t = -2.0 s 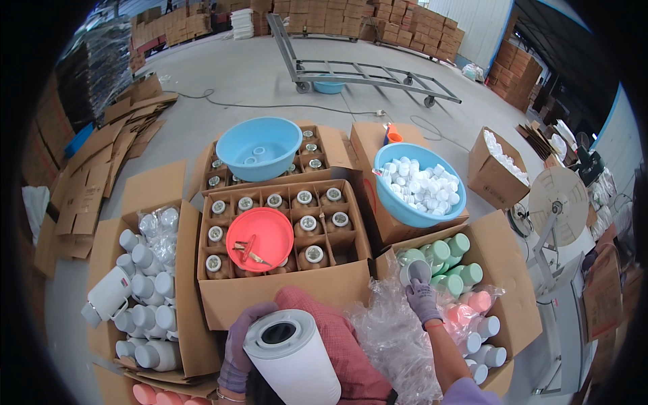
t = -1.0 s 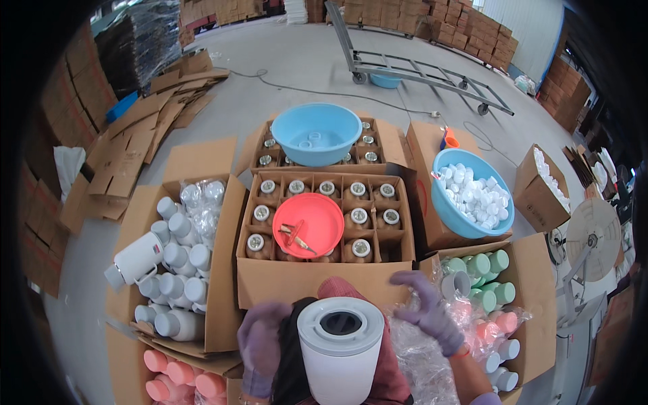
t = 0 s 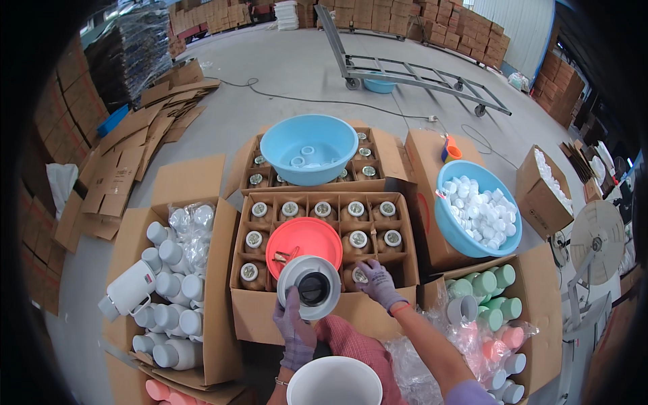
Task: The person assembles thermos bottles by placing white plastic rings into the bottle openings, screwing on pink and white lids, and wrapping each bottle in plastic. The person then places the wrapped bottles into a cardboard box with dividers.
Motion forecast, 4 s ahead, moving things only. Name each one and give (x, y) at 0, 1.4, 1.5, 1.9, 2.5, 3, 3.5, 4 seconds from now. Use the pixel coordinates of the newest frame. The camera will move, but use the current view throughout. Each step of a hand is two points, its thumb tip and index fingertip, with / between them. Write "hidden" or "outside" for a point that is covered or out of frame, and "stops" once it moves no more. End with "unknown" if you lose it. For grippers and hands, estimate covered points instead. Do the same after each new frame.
white thermos body with handle: (334, 386) (334, 386) (334, 386) (334, 386) outside outside outside outside
grey thermos base ring: (309, 288) (276, 348) (272, 342) (336, 369) (342, 378) outside outside outside
silver glass liner: (358, 275) (339, 397) (339, 391) (353, 399) hidden hidden hidden hidden
left hand: (290, 289)/(294, 282) (276, 356)/(294, 346) (262, 353)/(270, 337) (327, 402)/(328, 370) outside/(340, 381) outside outside/(342, 395) outside
right hand: (358, 285)/(357, 267) (345, 382)/(335, 366) (339, 382)/(334, 370) (376, 349)/(353, 341) (356, 365)/(339, 353) (431, 391)/(438, 373) outside outside/(389, 392)

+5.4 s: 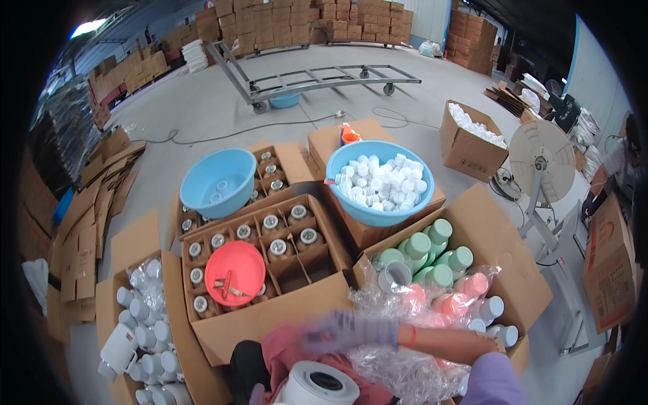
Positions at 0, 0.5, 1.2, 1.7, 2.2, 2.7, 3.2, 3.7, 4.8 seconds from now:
white thermos body with handle: (300, 398) (200, 341) (228, 358) (234, 356) (238, 345) (228, 349) (222, 364) outside outside
grey thermos base ring: (324, 383) (167, 336) (173, 359) (178, 365) (179, 346) (182, 358) (170, 378) hidden hidden
grey cup lid: (395, 277) (395, 277) (395, 277) (395, 277) (399, 280) (292, 335) (279, 338) (255, 362) (255, 362)
white stopper: hidden (421, 181) (294, 344) (305, 337) (314, 337) hidden hidden hidden hidden
clear plastic bag: hidden hidden hidden hidden hidden hidden hidden (388, 278) (243, 292)
left hand: outside/(264, 393) (241, 381)/(245, 375) (243, 386)/(242, 378) (255, 384)/(257, 379) (246, 380)/(250, 377) (249, 381)/(254, 374) (241, 380)/(240, 370) outside (222, 311)/(230, 303)
right hand: (316, 336)/(314, 327) (419, 197)/(420, 176) (294, 339)/(303, 330) (287, 344)/(290, 315) (401, 271)/(406, 261) (315, 349)/(318, 323) (275, 321)/(264, 303) (366, 249)/(376, 242) (286, 296)/(289, 273)

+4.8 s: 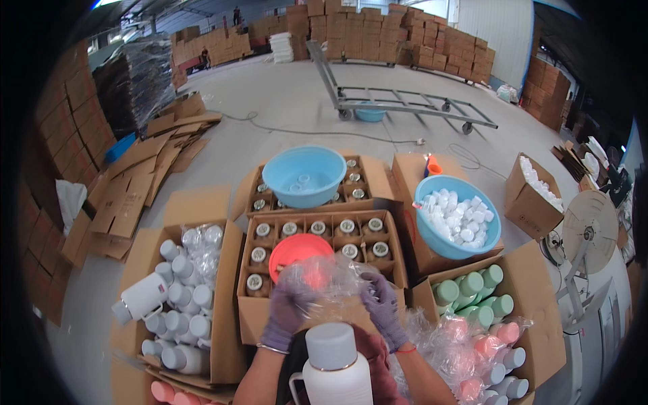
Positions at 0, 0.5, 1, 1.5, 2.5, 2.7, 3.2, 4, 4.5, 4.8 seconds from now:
white thermos body with handle: (337, 387) (337, 387) (337, 387) (336, 402) outside outside hidden hidden hidden hidden
grey cup lid: (331, 345) (331, 345) (331, 345) (322, 356) outside outside hidden hidden hidden hidden
clear plastic bag: (324, 281) (337, 307) (339, 319) (334, 358) outside outside hidden hidden hidden hidden
pink thermos body: hidden hidden hidden hidden outside outside (226, 395) (239, 351) (299, 380) (304, 371)
pink cup lid: hidden outside outside outside outside outside outside (207, 402) (239, 354) (276, 345)
pink thermos base ring: hidden hidden hidden hidden hidden hidden hidden (262, 299) (308, 358) (317, 352)
left hand: (301, 294)/(311, 288) (275, 361)/(274, 343) (298, 375)/(305, 368) (312, 403)/(310, 382) outside outside outside/(171, 400) outside/(199, 404) (236, 355)/(237, 341) (278, 350)/(261, 322)
right hand: (361, 296)/(368, 277) (368, 353)/(366, 351) (387, 389)/(381, 387) outside outside outside outside (285, 308)/(280, 305) (337, 375)/(330, 365) (343, 343)/(344, 358)

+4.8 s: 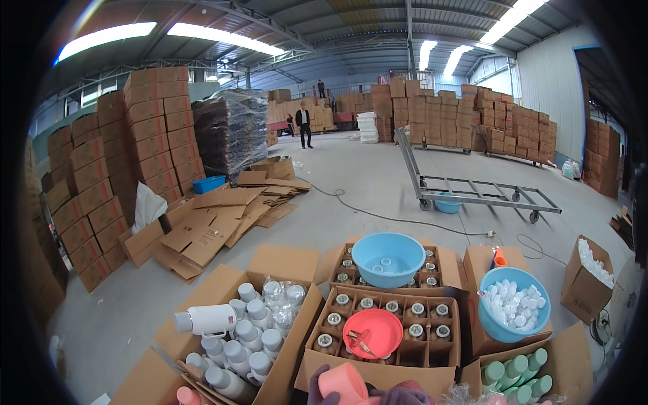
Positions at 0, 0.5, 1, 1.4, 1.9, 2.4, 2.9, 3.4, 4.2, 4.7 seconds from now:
pink thermos body: (359, 404) (370, 389) (370, 389) (370, 389) (370, 389) (370, 389) (370, 389) (370, 389) (370, 389) (376, 398)
pink cup lid: (342, 384) (438, 352) (504, 385) stops
pink thermos base ring: (371, 399) (380, 397) (386, 394) (390, 392) (389, 396) (368, 348) (372, 360) (385, 342) (336, 377) (345, 373)
silver glass liner: (441, 332) (441, 332) (441, 332) (441, 332) (441, 332) (441, 332) (439, 334) (441, 312) (384, 387) hidden
left hand: (340, 390)/(328, 367) (369, 384)/(373, 372) (373, 395)/(385, 393) (360, 399)/(362, 385) (347, 393)/(355, 383) (360, 345)/(362, 344) (361, 352)/(361, 351) (372, 344)/(388, 341) (349, 388)/(357, 378) (341, 384)/(341, 375)
right hand: (397, 392)/outside (436, 372)/(440, 367) outside/(387, 391) (399, 404)/(397, 379) outside/(407, 382) (380, 352)/(387, 334) (430, 341)/(434, 332) (437, 326)/(446, 306) (393, 397)/(388, 374) (386, 385)/(381, 379)

